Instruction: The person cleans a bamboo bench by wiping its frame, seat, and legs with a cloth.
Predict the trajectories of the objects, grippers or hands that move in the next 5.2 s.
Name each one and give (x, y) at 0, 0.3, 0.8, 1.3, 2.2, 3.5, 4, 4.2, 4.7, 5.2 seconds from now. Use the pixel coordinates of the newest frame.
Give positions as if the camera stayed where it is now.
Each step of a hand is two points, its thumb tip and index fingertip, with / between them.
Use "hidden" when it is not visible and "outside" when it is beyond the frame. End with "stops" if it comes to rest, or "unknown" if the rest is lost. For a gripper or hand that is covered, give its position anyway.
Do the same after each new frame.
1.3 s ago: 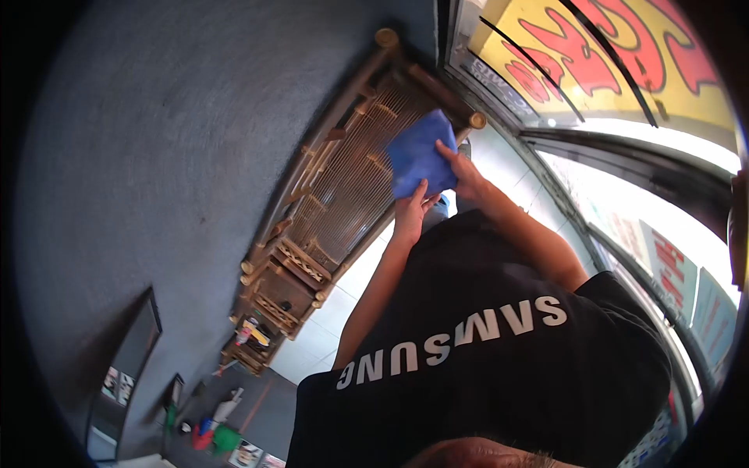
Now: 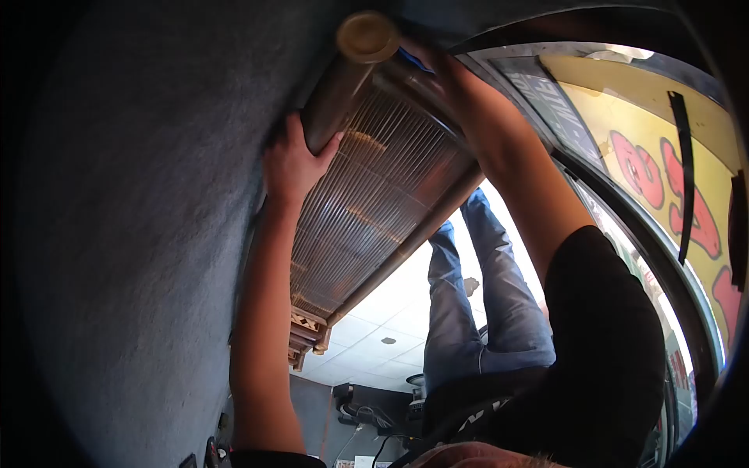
blue cleaning cloth: (413, 58) (440, 79) (447, 83) (454, 87) (447, 85) hidden (480, 112) (470, 102) (427, 62) (534, 162)
right hand: (382, 25)/(391, 18) (425, 59)/(434, 60) (440, 78)/(445, 81) (448, 91)/(452, 92) (438, 85)/(434, 81) (427, 75)/(424, 77) (488, 131)/(485, 129) (491, 127)/(484, 125) (427, 66)/(414, 50) (517, 133)/(511, 136)

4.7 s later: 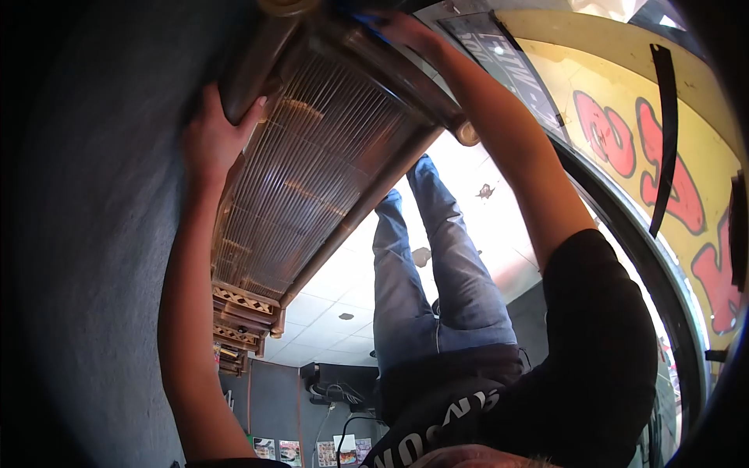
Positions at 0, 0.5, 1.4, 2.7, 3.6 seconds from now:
blue cleaning cloth: (370, 22) (486, 126) (368, 114) (402, 291) (384, 399)
left hand: (260, 99)/(219, 87) (260, 100)/(217, 87) (260, 100)/(217, 88) (257, 120)/(220, 99) (381, 399)/(357, 408)
right hand: (369, 26)/(356, 10) (468, 96)/(461, 99) (375, 112)/(374, 89) (404, 292)/(410, 274) (407, 395)/(392, 395)

